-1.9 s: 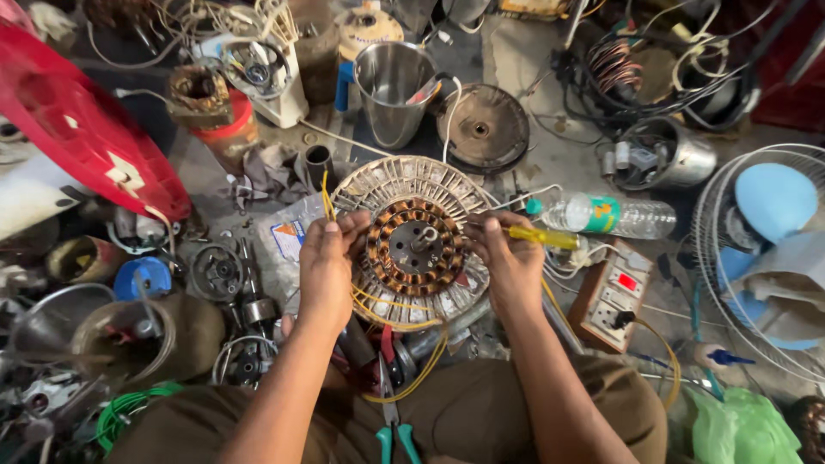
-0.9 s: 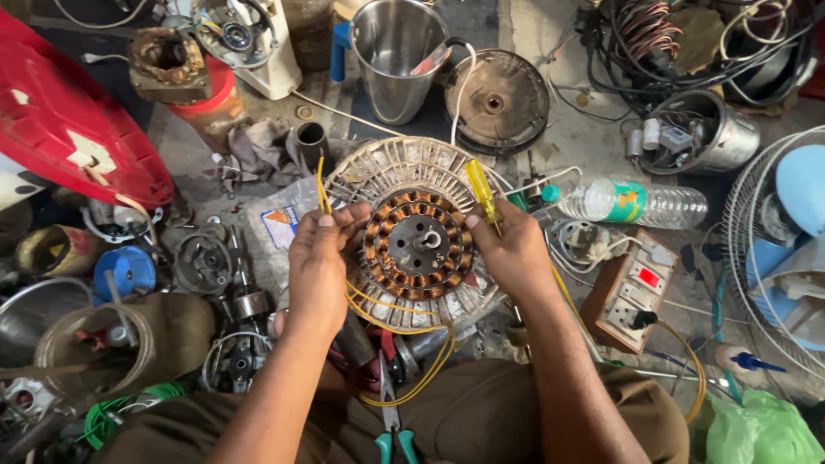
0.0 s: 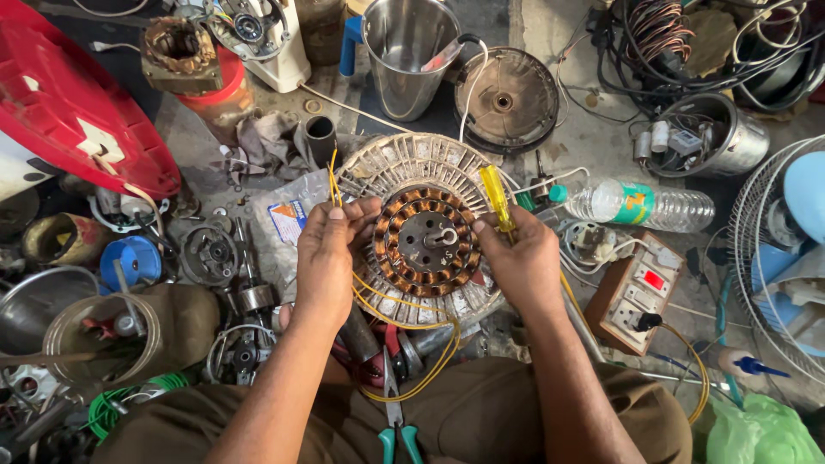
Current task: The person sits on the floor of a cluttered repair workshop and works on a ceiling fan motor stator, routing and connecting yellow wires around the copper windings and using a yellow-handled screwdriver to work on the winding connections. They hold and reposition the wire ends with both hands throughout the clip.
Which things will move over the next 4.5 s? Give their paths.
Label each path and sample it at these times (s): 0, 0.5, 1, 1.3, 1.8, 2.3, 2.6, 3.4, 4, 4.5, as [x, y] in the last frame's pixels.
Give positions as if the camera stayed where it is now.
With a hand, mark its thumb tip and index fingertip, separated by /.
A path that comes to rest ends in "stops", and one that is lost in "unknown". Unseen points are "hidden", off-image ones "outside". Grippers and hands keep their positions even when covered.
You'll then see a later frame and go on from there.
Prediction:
yellow-handled screwdriver: [498, 201] [578, 193] [554, 230] [559, 263] [544, 270] [547, 265] stops
right hand: [479, 227]/[486, 225] [546, 213]/[530, 223] [515, 212]/[517, 214] [519, 242]/[518, 240] [497, 245]/[503, 245] stops

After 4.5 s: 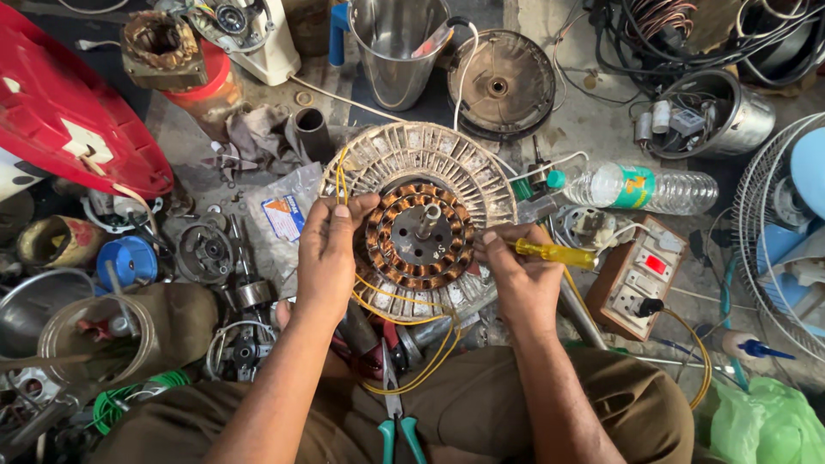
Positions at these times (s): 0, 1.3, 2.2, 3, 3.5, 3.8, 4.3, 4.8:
yellow-handled screwdriver: [545, 251] [533, 232] [536, 228] [538, 227] [502, 185] stops
pair of yellow wire leads: [387, 314] [389, 316] [388, 315] [389, 314] [379, 314] [392, 363] [368, 362] [360, 328]
left hand: [341, 205]/[360, 209] [344, 205]/[363, 209] [345, 204]/[362, 208] [345, 206]/[363, 208] [311, 211]/[324, 214] [346, 295]/[363, 292] [315, 271]/[308, 257] [343, 234]/[338, 227]
right hand: [493, 234]/[496, 236] [484, 217]/[490, 218] [482, 217]/[488, 217] [483, 217]/[488, 215] [504, 209]/[519, 218] [419, 313]/[421, 297] [560, 209]/[554, 202] [556, 200]/[553, 209]

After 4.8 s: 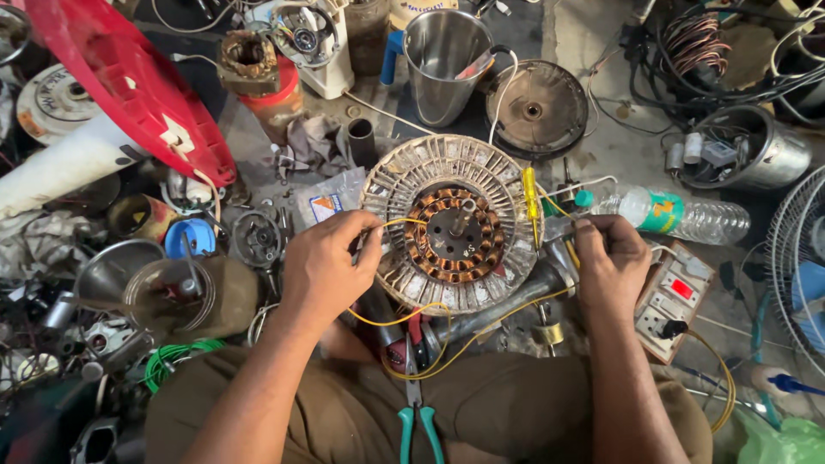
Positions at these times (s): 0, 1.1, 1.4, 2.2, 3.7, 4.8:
right hand: [583, 219]/[579, 228] [567, 231]/[572, 239] [550, 237]/[558, 239] [547, 236]/[557, 241] [557, 244]/[561, 250] [562, 241]/[567, 248]

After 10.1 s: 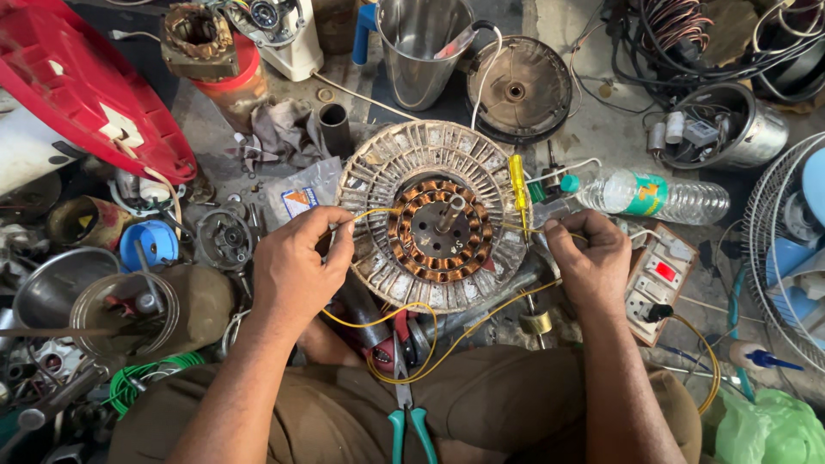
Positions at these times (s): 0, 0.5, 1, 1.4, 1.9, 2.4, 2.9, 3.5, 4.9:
left hand: [350, 225]/[344, 217] [350, 224]/[344, 217] [347, 223]/[341, 215] [345, 220]/[340, 212] [360, 242]/[357, 232] [364, 249]/[361, 241] [362, 248]/[359, 240] [354, 247]/[351, 239] [363, 247]/[360, 241]
right hand: [552, 225]/[557, 235] [550, 237]/[556, 246] [546, 238]/[554, 249] [546, 238]/[552, 246] [547, 238]/[553, 249] [547, 238]/[553, 248] [539, 248]/[546, 256] [519, 269]/[530, 277] [521, 266]/[531, 277]

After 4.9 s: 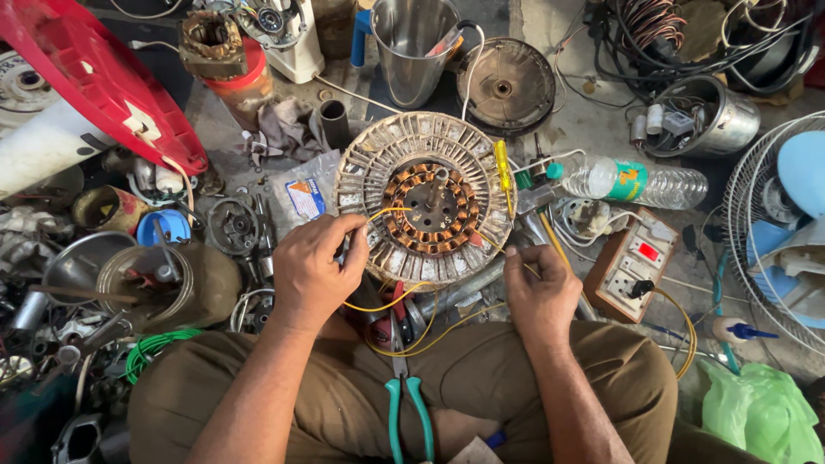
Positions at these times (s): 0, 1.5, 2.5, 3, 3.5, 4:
yellow-handled screwdriver: [504, 170] [504, 170] [519, 291] [494, 298] [500, 284] [436, 253]
left hand: [361, 229]/[358, 222] [361, 322]/[368, 318] [324, 226]/[329, 222] [327, 225]/[333, 222] [329, 226]/[335, 222] [320, 229]/[325, 222]
right hand: [512, 251]/[523, 261] [385, 358]/[386, 345] [473, 270]/[485, 267] [455, 272]/[466, 271] [462, 262]/[472, 262] [444, 280]/[450, 256]

